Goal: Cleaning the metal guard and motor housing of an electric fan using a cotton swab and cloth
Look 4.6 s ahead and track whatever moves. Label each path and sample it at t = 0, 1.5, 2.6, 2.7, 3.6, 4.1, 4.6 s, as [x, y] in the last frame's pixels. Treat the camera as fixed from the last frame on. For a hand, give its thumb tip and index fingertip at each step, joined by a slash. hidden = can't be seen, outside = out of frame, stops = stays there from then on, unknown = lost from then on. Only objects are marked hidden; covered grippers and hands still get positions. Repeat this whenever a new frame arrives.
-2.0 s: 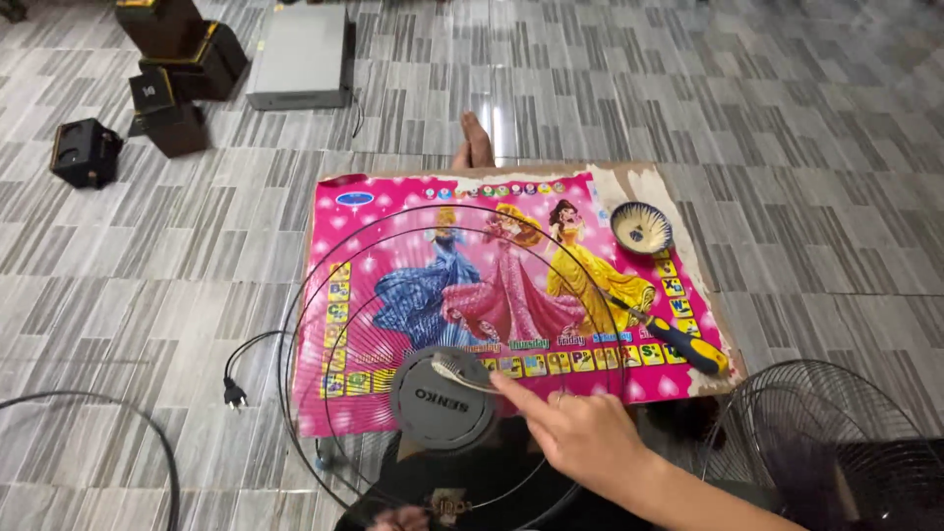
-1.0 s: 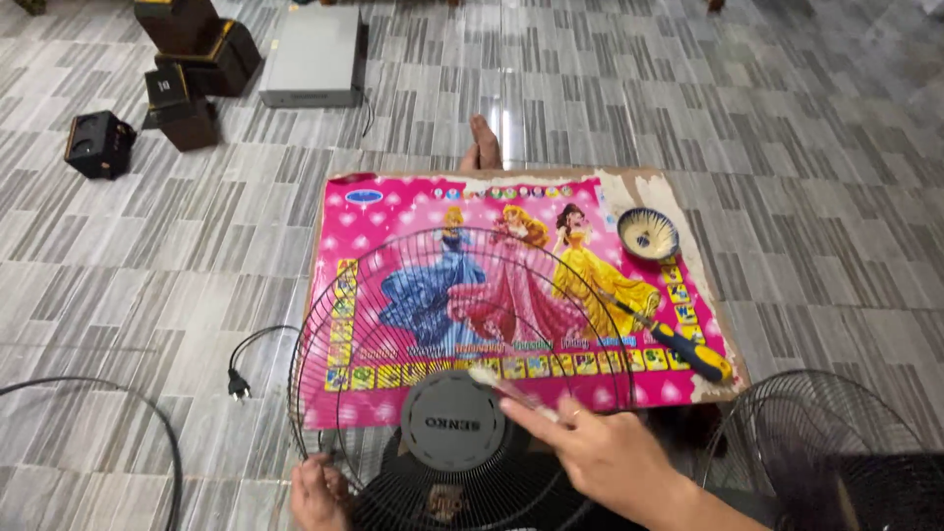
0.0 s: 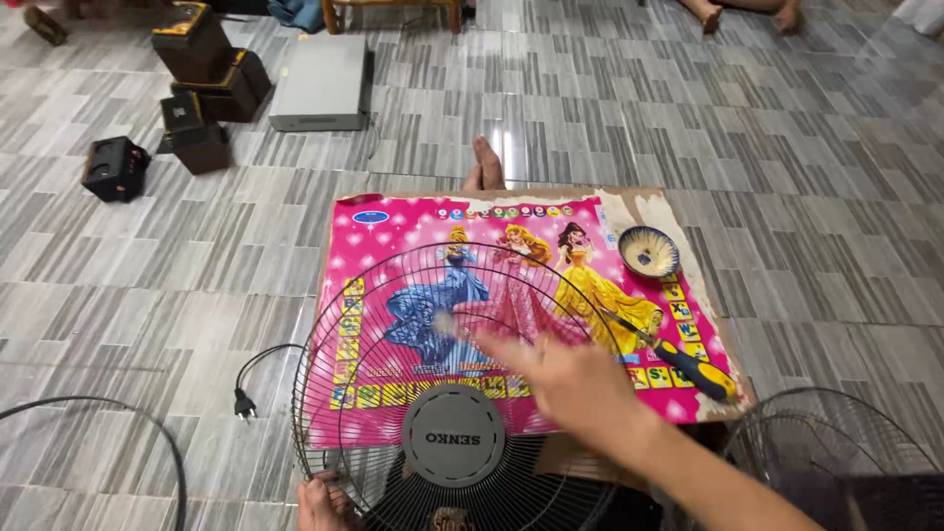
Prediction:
white and pink toothbrush: [479, 339] [531, 331] [524, 336] [500, 362] [529, 351] [505, 393] [554, 327]
left hand: [311, 478]/[327, 473] [305, 481]/[332, 473] [321, 509]/[348, 498] [328, 509]/[351, 507] unknown
right hand: [531, 363]/[482, 332] [579, 387]/[538, 340] [566, 379]/[531, 330] [560, 418]/[516, 367] [580, 370]/[536, 334] [578, 409]/[524, 373] [611, 367]/[557, 338]

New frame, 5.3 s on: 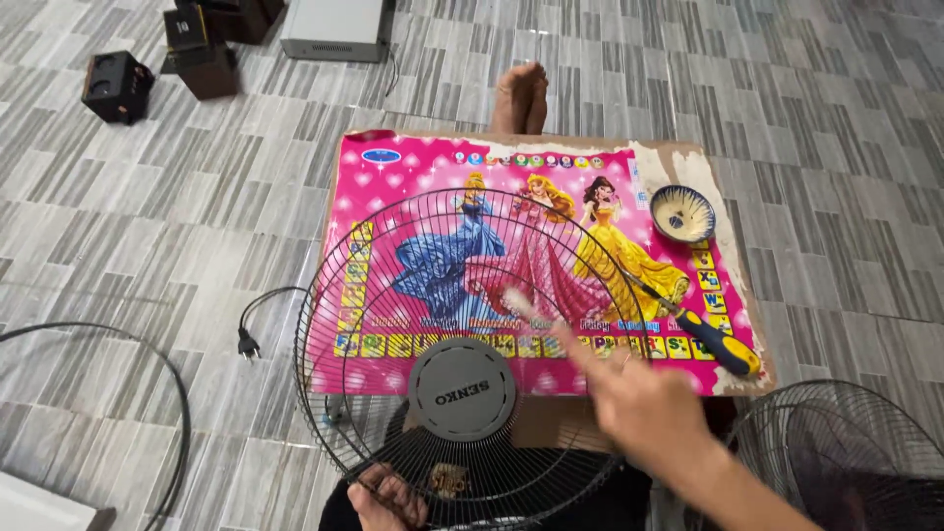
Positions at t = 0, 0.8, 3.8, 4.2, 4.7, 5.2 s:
white and pink toothbrush: [546, 324] [562, 421] [525, 372] [577, 378] [551, 394] [545, 391]
left hand: [352, 481]/[377, 490] [361, 477]/[388, 458] [350, 470]/[380, 450] [364, 467]/[388, 450] [370, 460]/[375, 448] [297, 405]/[326, 415]
right hand: [599, 366]/[562, 324] [608, 479]/[581, 431] [590, 420]/[555, 369] [616, 442]/[582, 394] [600, 443]/[569, 406] [605, 437]/[567, 405]

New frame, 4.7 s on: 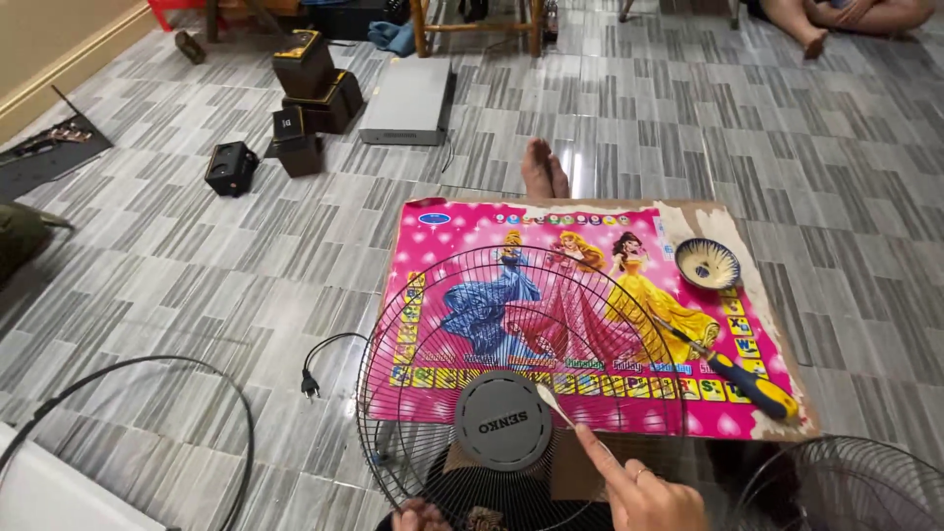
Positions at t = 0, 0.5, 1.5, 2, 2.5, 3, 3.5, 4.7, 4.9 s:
black wire fan guard with grey SENKO hub: [503, 420] [502, 423] [505, 431] [489, 420] [484, 419] [487, 417] [499, 415] [480, 409] [466, 421]
white and pink toothbrush: [571, 422] [567, 421] [561, 376] [594, 319] [541, 391] [545, 393] [589, 357] [567, 400] [555, 420]
left hand: [405, 501]/[411, 491] [345, 431]/[369, 444] [367, 499]/[410, 497] [364, 504]/[408, 498] [363, 503]/[408, 493] [368, 504]/[410, 496] [387, 491]/[414, 491] [394, 439]/[348, 406] [390, 379]/[342, 349]
right hand: [620, 474]/[587, 432] [626, 471]/[586, 433] [608, 424]/[573, 375] [629, 382]/[594, 333] [593, 435]/[558, 387] [606, 426]/[568, 382] [615, 422]/[590, 377] [611, 451]/[580, 405] [603, 465]/[567, 418]

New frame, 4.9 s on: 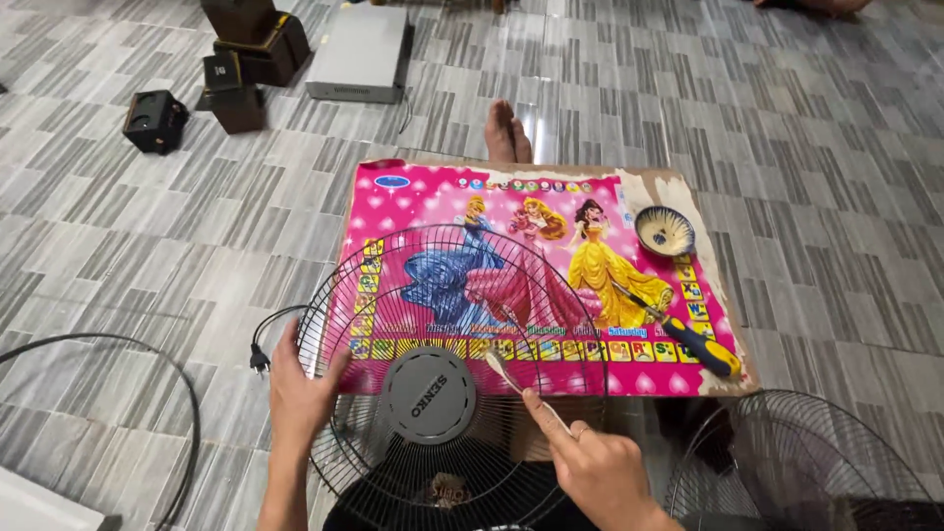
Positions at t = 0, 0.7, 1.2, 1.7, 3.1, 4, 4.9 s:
black wire fan guard with grey SENKO hub: [429, 394] [454, 392] [457, 385] stops
white and pink toothbrush: [521, 391] [517, 385] [544, 329] [513, 356] [529, 343] [519, 373] [516, 385]
left hand: [348, 354]/[293, 323] [342, 403]/[295, 390] [345, 412]/[305, 400] [347, 432]/[308, 422] [512, 394]/[469, 324] [506, 392]/[467, 324] [503, 394]/[463, 327]
right hand: [567, 432]/[533, 389] [562, 415]/[541, 366] [585, 394]/[561, 352] [555, 402]/[527, 357] [567, 393]/[550, 351] [572, 419]/[538, 379] [567, 431]/[537, 394]

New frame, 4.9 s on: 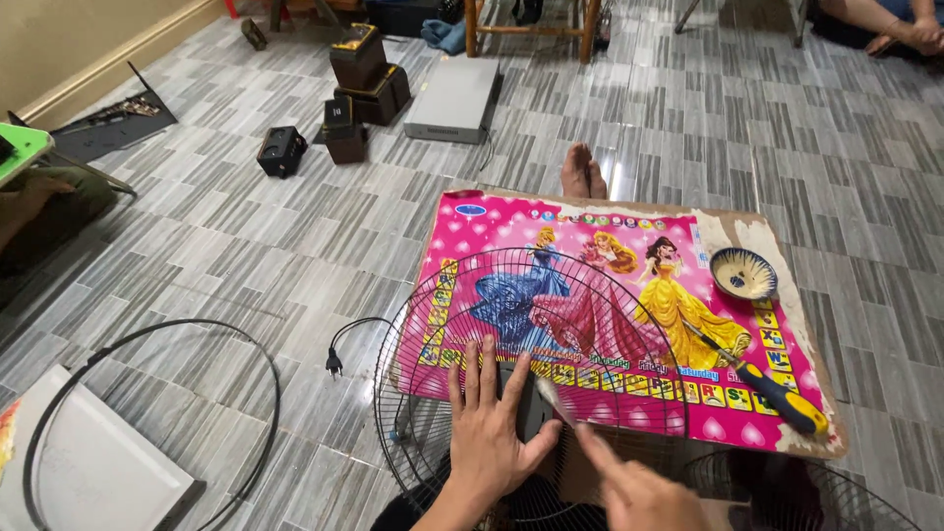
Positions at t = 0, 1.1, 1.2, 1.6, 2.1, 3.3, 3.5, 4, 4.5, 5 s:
white and pink toothbrush: [572, 420] [575, 420] [617, 393] [622, 393] [624, 404] [557, 402] [593, 455] [583, 426] [535, 378] [585, 429]
left hand: [559, 425]/[524, 354] [556, 427]/[521, 357] [554, 426]/[520, 357] [557, 425]/[520, 358] [556, 424]/[520, 357] [569, 432]/[503, 360] [547, 424]/[503, 360] [539, 421]/[498, 360] stops
right hand: [623, 476]/[593, 431] [628, 477]/[600, 424] [647, 458]/[624, 410] [656, 450]/[635, 407] [653, 461]/[636, 413] [597, 464]/[574, 407] [633, 527]/[607, 462] [623, 499]/[598, 436] [569, 439]/[549, 382] [630, 486]/[608, 432]

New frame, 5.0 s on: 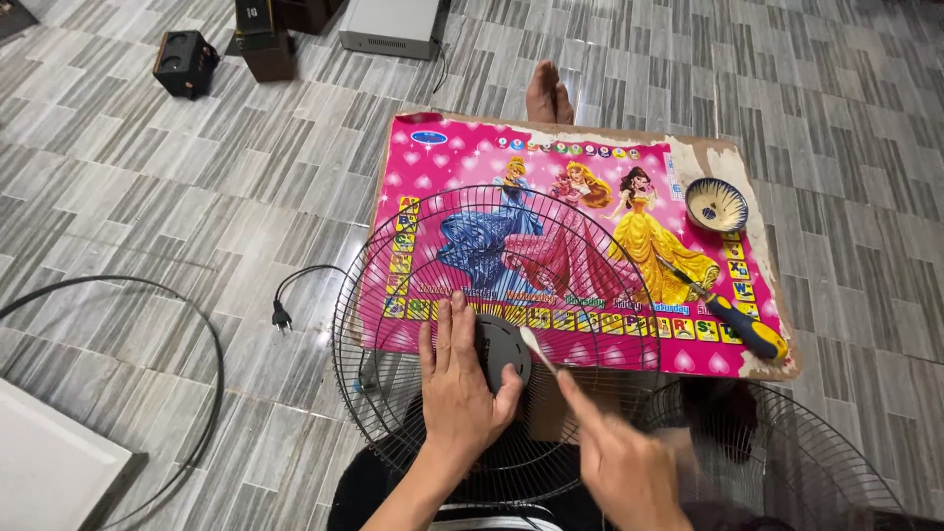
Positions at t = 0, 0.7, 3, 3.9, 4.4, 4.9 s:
black wire fan guard with grey SENKO hub: [485, 357] [485, 358] [481, 356] [472, 391] [487, 370] [487, 360]
white and pink toothbrush: [552, 367] [557, 367] outside [593, 367] [585, 355] [541, 365]
left hand: [510, 369]/[465, 310] [510, 367]/[472, 308] [503, 367]/[471, 310] [334, 395]/[314, 395] [513, 418]/[462, 358] [513, 407]/[468, 346]
right hand: [595, 419]/[575, 370] [603, 412]/[582, 361] outside [623, 422]/[607, 369] [600, 391]/[590, 341] [579, 425]/[555, 371]

